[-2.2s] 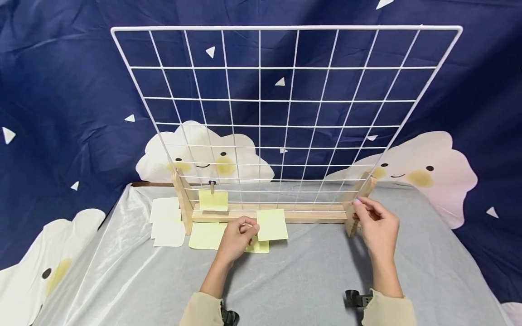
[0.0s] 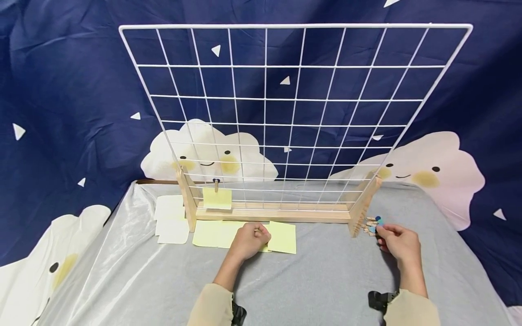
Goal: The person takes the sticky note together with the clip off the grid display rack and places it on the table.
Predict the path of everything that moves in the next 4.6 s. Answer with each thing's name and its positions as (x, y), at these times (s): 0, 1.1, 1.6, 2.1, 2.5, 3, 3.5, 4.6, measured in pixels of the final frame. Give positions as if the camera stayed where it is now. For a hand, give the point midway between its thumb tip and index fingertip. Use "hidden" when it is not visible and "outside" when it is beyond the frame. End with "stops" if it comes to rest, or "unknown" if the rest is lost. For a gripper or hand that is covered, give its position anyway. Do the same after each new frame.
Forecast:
left hand: (275, 237) (272, 235) (258, 228) (245, 217) (232, 210) (220, 205) stops
right hand: (385, 226) (378, 216) (358, 210) (337, 208) (318, 203) (287, 198) (254, 197) (219, 184)

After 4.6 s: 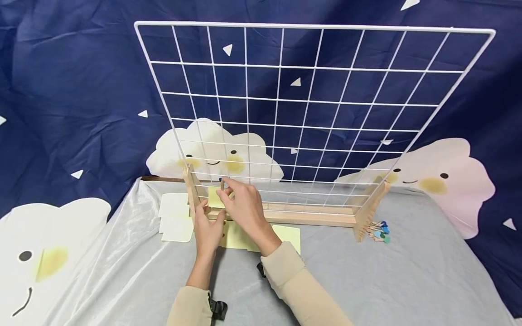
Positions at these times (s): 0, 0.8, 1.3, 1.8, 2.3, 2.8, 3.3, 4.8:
yellow sticky note: (216, 197) (216, 198) (217, 199) (218, 199) (221, 200) (224, 201) (229, 202) (227, 219)
wooden clip with dark blue decoration: (222, 184) (222, 185) (222, 185) (222, 187) (226, 184) (229, 184) (240, 185) (308, 197)
left hand: (222, 205) (222, 202) (222, 203) (221, 205) (222, 207) (222, 209) (222, 210) (218, 223)
right hand: (226, 184) (225, 184) (225, 185) (227, 187) (231, 185) (233, 186) (248, 185) (316, 197)

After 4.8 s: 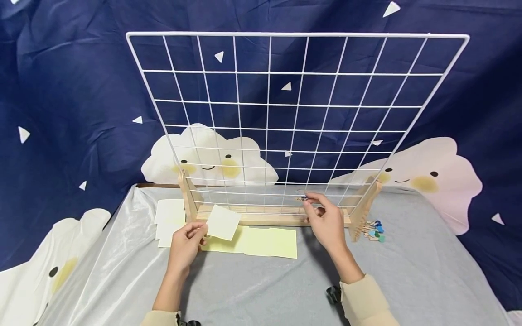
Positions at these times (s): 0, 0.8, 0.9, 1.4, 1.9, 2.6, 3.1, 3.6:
yellow sticky note: (223, 223) (222, 231) (222, 231) (220, 233) (220, 235) (218, 238) stops
wooden clip with dark blue decoration: (303, 198) (334, 205) (337, 206) (361, 211) (369, 217) (377, 219) (377, 222) (377, 226)
left hand: (214, 227) (213, 234) (212, 235) (212, 236) (212, 238) stops
right hand: (310, 199) (342, 206) (346, 207) (370, 212) (379, 217) (386, 221) (385, 224) (385, 230)

